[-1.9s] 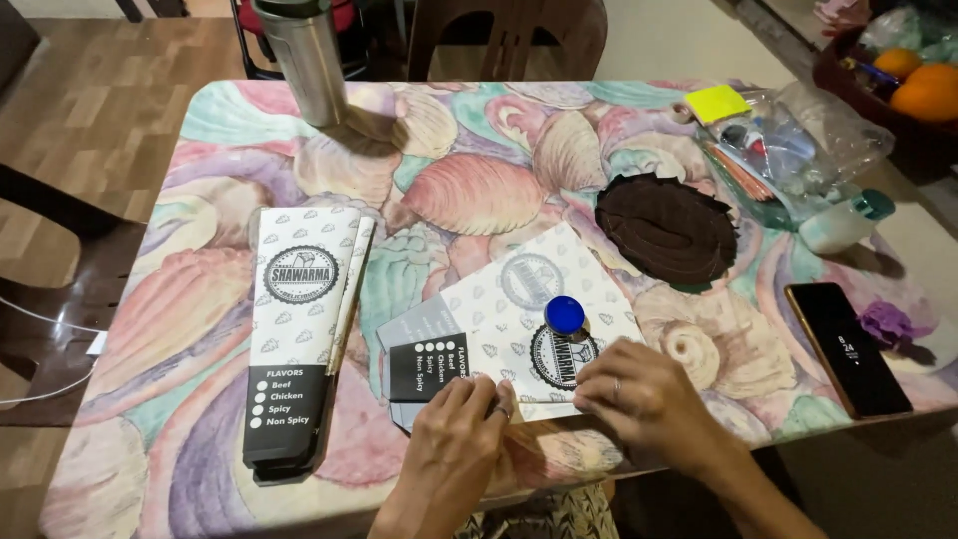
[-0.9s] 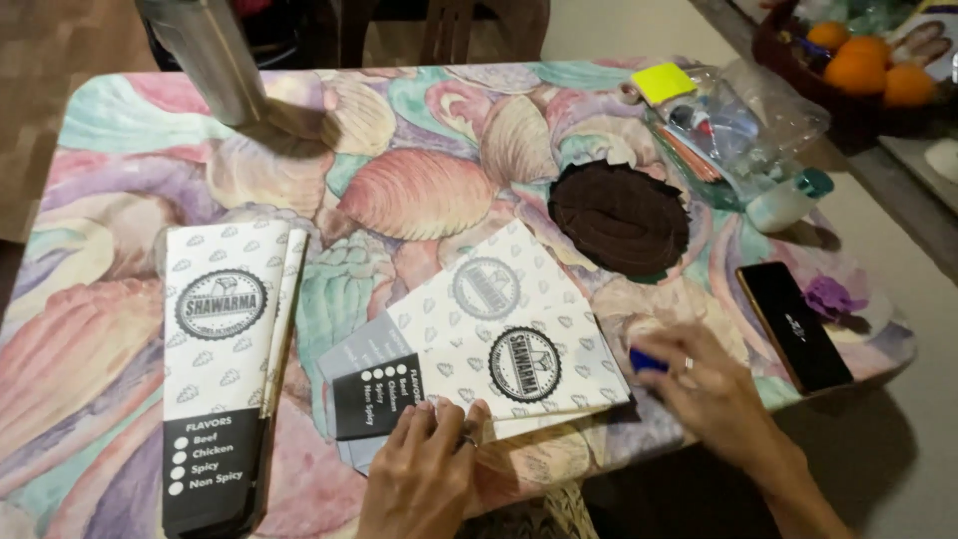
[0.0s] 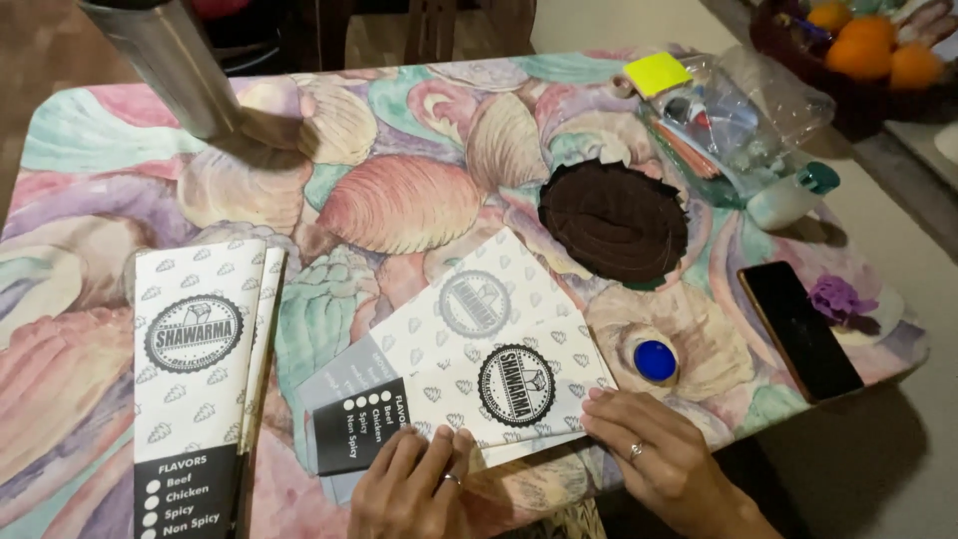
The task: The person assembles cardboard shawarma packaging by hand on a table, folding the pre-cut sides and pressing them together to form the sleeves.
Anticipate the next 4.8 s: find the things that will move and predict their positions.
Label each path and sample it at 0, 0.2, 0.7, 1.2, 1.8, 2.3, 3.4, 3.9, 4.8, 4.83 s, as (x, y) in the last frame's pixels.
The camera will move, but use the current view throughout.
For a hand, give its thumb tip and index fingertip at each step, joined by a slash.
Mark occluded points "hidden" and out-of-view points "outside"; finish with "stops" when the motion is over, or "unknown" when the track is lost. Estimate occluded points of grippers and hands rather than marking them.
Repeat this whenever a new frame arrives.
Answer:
small jar with blue lid: (654, 361) (654, 361) (652, 360) (303, 404) (641, 322) (656, 332) (648, 324) (636, 339) stops
printed cardboard shawarma sleeve: (467, 401) (468, 402) (459, 402) (463, 389) (461, 400) (462, 409) (211, 381) (222, 352) (179, 407) (179, 407)
printed cardboard shawarma sleeve: (445, 325) (445, 325) (445, 325) (445, 325) (445, 325) (445, 325) (445, 325) (451, 375) stops
left hand: (465, 442)/(458, 446) (476, 454)/(471, 442) (486, 471)/(476, 441) (473, 448)/(480, 436) (477, 452)/(475, 432) (423, 414)/(480, 366) (276, 352)/(156, 354) (270, 344)/(137, 307) (431, 493)/(425, 491) (429, 492)/(423, 490)
right hand: (603, 432)/(582, 419) (604, 432)/(587, 421) (641, 373)/(639, 351) (324, 431)/(308, 411) (631, 334)/(631, 314) (642, 345)/(644, 314) (643, 343)/(657, 300) (521, 482)/(502, 430) (516, 473)/(498, 442) (516, 472)/(498, 441)

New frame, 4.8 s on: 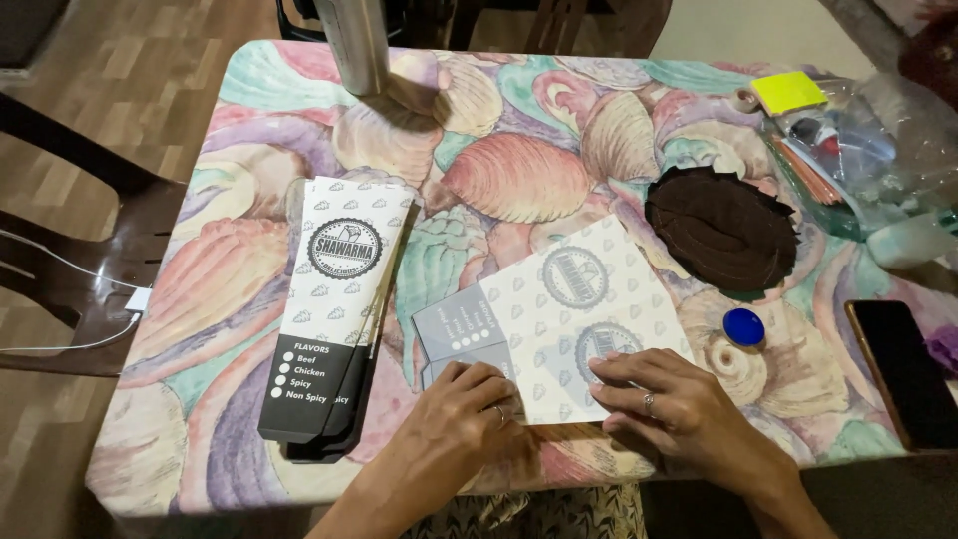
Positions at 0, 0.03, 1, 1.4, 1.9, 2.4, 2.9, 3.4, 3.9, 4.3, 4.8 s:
left hand: (522, 426)/(516, 423) (520, 425)/(514, 422) (513, 420)/(516, 409) (516, 424)/(511, 411) (504, 418)/(515, 404) (509, 412)/(518, 394) (481, 421)/(480, 405) (478, 432)/(484, 405) (477, 422)/(481, 405) stops
right hand: (605, 424)/(592, 394) (605, 424)/(592, 394) (604, 421)/(591, 395) (604, 421)/(590, 392) (595, 407)/(588, 387) (559, 413)/(552, 389) (536, 426)/(542, 403) (539, 431)/(545, 406) (541, 429)/(539, 404) (543, 408)/(543, 397) (523, 411)/(524, 393)

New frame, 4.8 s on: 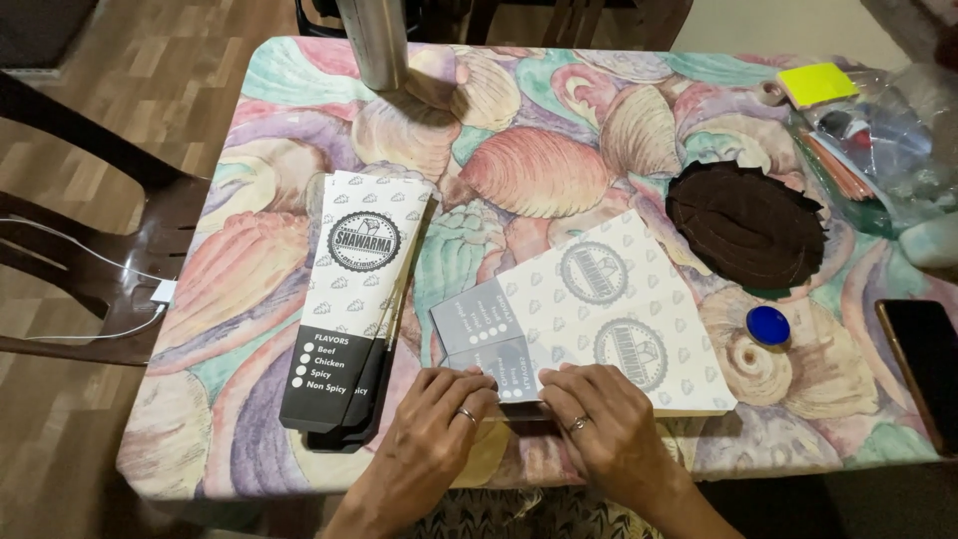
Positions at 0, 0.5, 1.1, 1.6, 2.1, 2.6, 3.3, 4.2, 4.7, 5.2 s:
left hand: (494, 409)/(490, 396) (490, 416)/(494, 390) (469, 424)/(460, 378) (457, 408)/(459, 393) (450, 423)/(433, 388) (479, 426)/(436, 365) (471, 401)/(460, 402) (472, 388)/(456, 405) (519, 437)/(515, 398) (554, 436)/(553, 391)
right hand: (539, 406)/(540, 388) (548, 423)/(549, 398) (554, 415)/(553, 397) (553, 416)/(550, 397) (543, 418)/(539, 401) (547, 428)/(543, 402) (549, 421)/(548, 396) (543, 393)/(552, 389) (545, 395)/(565, 390) (592, 396)/(598, 392)

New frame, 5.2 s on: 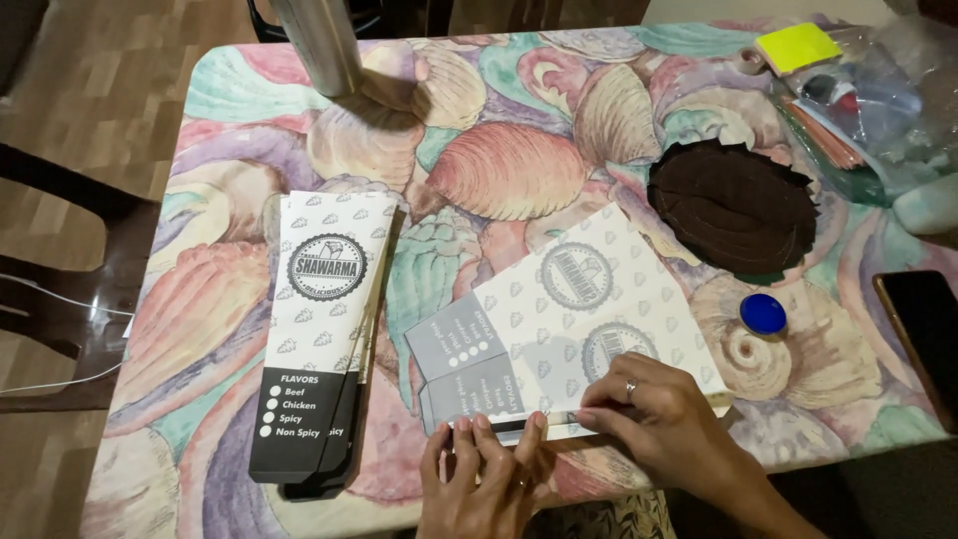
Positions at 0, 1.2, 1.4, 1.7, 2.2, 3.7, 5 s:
small jar with blue lid: (762, 314) (762, 314) (762, 314) (762, 314) (762, 314) (724, 411) (530, 433)
left hand: (542, 461)/(537, 415) (604, 524)/(591, 408) (607, 524)/(589, 409) (616, 515)/(591, 411) (607, 516)/(586, 411) (512, 451)/(587, 412) (568, 502)/(506, 425)
right hand: (579, 416)/(585, 409) (629, 412)/(645, 407) (637, 407)/(645, 402) (636, 407)/(663, 405) (672, 392)/(690, 383) (706, 433)/(710, 396) (531, 458)/(514, 418)

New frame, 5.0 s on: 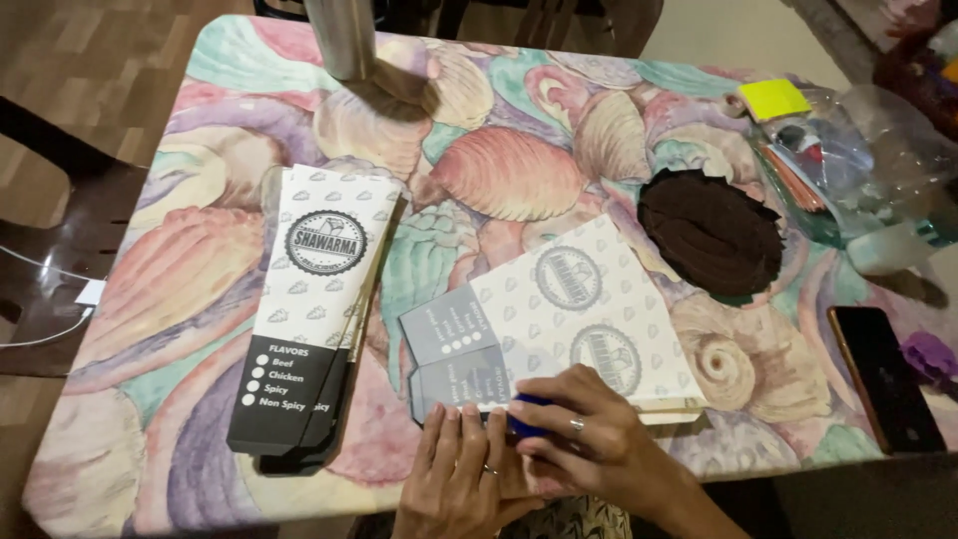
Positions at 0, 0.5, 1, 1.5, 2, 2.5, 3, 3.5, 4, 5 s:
small jar with blue lid: (527, 418) (493, 416) (535, 421) (529, 409) (450, 409) (378, 410) stops
printed cardboard shawarma sleeve: (545, 332) (540, 342) (544, 341) (545, 344) (548, 341) (549, 340) (554, 347) (581, 314) (539, 330) (550, 361)
left hand: (555, 490)/(499, 413) (553, 526)/(510, 414) (559, 443)/(539, 430) (567, 442)/(540, 420) (409, 431)/(399, 392) (449, 434)/(446, 439) (526, 449)/(519, 435) (536, 458)/(510, 431) (538, 436)/(518, 393) (527, 424)/(508, 415)
right hand: (525, 444)/(512, 403) (507, 434)/(498, 377) (572, 434)/(565, 415) (567, 433)/(564, 412) (565, 435)/(566, 410) (572, 427)/(564, 408) (568, 425)/(567, 415) (614, 376)/(614, 360) (554, 288)/(552, 292) (564, 406)/(554, 396)

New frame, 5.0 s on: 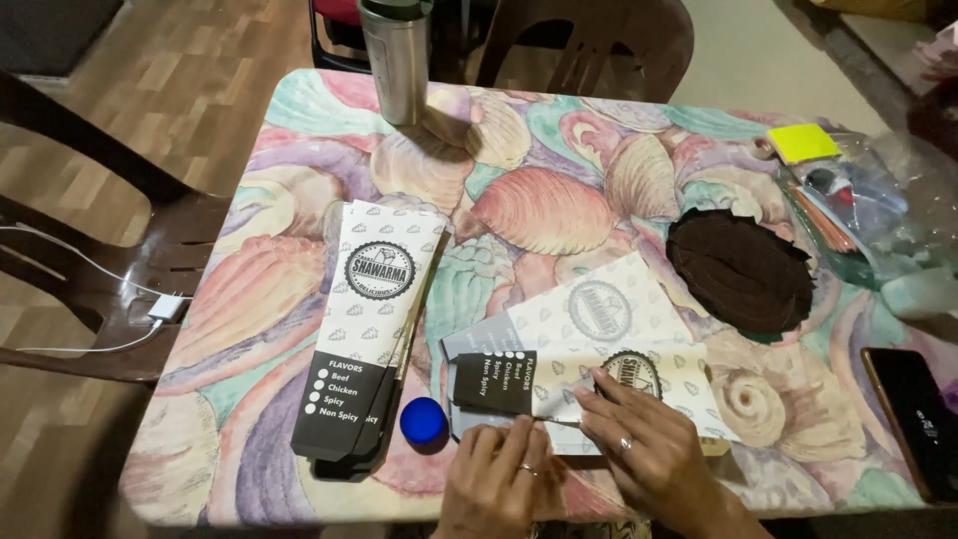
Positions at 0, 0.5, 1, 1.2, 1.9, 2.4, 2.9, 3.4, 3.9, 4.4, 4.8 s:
small jar with blue lid: (424, 422) (424, 422) (424, 422) (424, 422) (424, 422) (424, 422) (424, 422) (424, 422) (424, 422) (415, 416) (524, 362)
left hand: (554, 441)/(536, 431) (499, 422)/(511, 402) (496, 427)/(510, 396) (483, 428)/(505, 402) (498, 423)/(513, 398) (496, 431)/(509, 420) (512, 428)/(525, 418) (554, 430)/(567, 403) (568, 444)/(565, 406) (557, 436)/(570, 414) (571, 428)/(553, 408)
right hand: (588, 426)/(580, 416) (586, 424)/(586, 415) (663, 439)/(655, 426) (687, 444)/(679, 431) (680, 445)/(674, 429) (687, 446)/(675, 428) (671, 434)/(671, 418) (712, 462)/(687, 437) (706, 461)/(673, 431) (423, 448)/(418, 425) (524, 400)/(500, 369)

